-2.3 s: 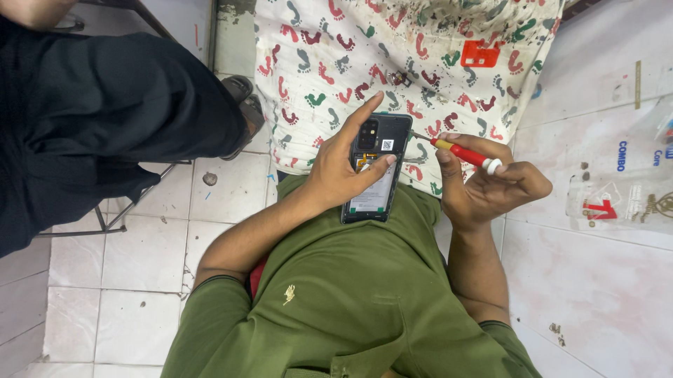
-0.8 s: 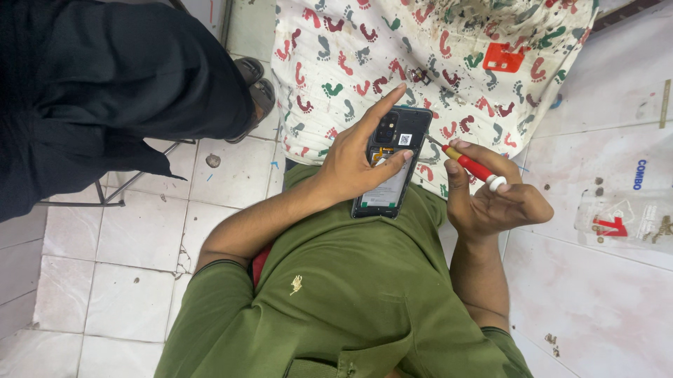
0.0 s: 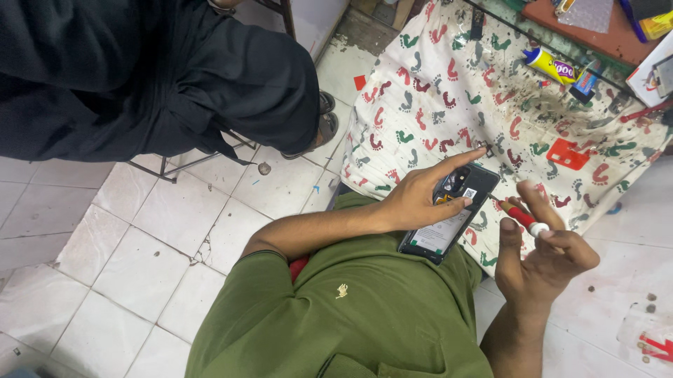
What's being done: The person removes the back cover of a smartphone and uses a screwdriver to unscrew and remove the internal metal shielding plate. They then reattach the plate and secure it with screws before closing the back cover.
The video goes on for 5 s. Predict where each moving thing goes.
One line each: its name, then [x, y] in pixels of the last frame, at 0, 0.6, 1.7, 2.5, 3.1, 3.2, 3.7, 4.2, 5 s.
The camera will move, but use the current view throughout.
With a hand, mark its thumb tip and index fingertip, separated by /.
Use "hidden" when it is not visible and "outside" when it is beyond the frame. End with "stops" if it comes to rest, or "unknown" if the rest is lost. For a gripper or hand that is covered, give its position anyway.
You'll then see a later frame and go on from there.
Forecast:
red and yellow screwdriver: [519, 215] [524, 217] [528, 222] [524, 224] [523, 225] [522, 223] [525, 225] [541, 230] [528, 232]
left hand: [464, 203]/[479, 148] [461, 206]/[478, 152] [471, 212]/[476, 201] [468, 208]/[467, 199] [464, 206]/[466, 199] [464, 205]/[466, 197] stops
right hand: [503, 211]/[549, 238] [507, 213]/[556, 234] [518, 220]/[567, 246] [515, 220]/[569, 245] [514, 223]/[569, 243] [513, 223]/[569, 243] [518, 225]/[575, 246] [532, 225]/[588, 255] [515, 227]/[569, 256]

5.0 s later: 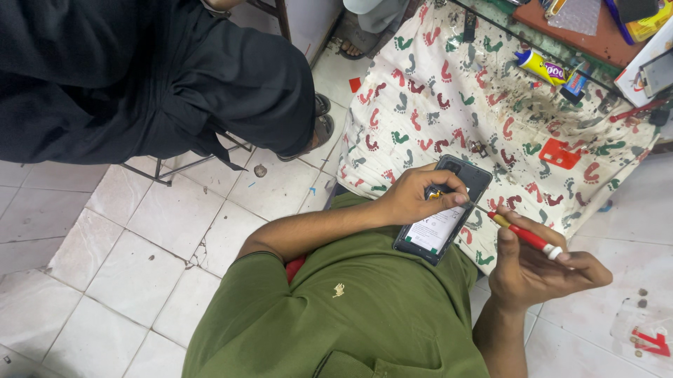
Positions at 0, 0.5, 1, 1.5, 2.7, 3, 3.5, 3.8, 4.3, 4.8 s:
red and yellow screwdriver: [520, 232] [528, 229] [513, 217] [512, 207] [521, 201] [520, 207] [526, 220] [521, 222] [530, 221] [523, 213]
left hand: [462, 203]/[462, 196] [460, 203]/[466, 144] [455, 204]/[466, 151] [453, 202]/[466, 150] [456, 196]/[476, 164] [461, 201]/[468, 187] [453, 190]/[458, 187] [455, 194]/[460, 191] [460, 206]/[474, 165] [455, 207]/[466, 153]
right hand: [508, 227]/[561, 256] [517, 223]/[572, 258] [501, 210]/[551, 235] [495, 203]/[548, 223] [511, 198]/[569, 219] [519, 206]/[564, 223] [524, 219]/[571, 241] [515, 221]/[563, 243] [521, 217]/[576, 246] [508, 212]/[559, 240]

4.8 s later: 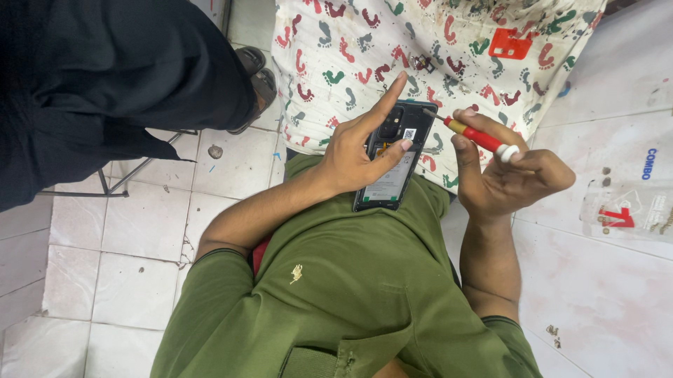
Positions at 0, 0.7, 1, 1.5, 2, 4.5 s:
dark smartphone with back cover removed: [395, 155] [382, 169] [373, 172] [370, 158] [387, 151] [408, 133]
red and yellow screwdriver: [473, 134] [466, 128] [460, 121] [489, 117] hidden hidden
left hand: [403, 145]/[398, 79] [400, 139]/[399, 77] [401, 137]/[398, 76] [382, 122]/[371, 61] [366, 99]/[405, 89] unknown
right hand: [457, 137]/[516, 156] [440, 126]/[497, 137] [438, 121]/[499, 133] [470, 116]/[517, 100] [432, 146]/[439, 128] [422, 159]/[426, 124]

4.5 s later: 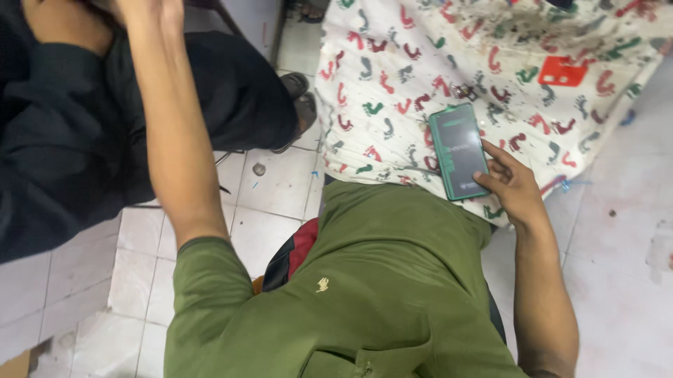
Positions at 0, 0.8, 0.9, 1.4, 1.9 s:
dark smartphone with back cover removed: [460, 151] [415, 125] stops
blue smartphone with lit screen: hidden [365, 130] [387, 138] [481, 144] [483, 164]
right hand: [472, 175]/[479, 139] [430, 142]/[427, 125] [434, 145]/[418, 132] [473, 183]/[476, 134] [471, 189]/[486, 154]

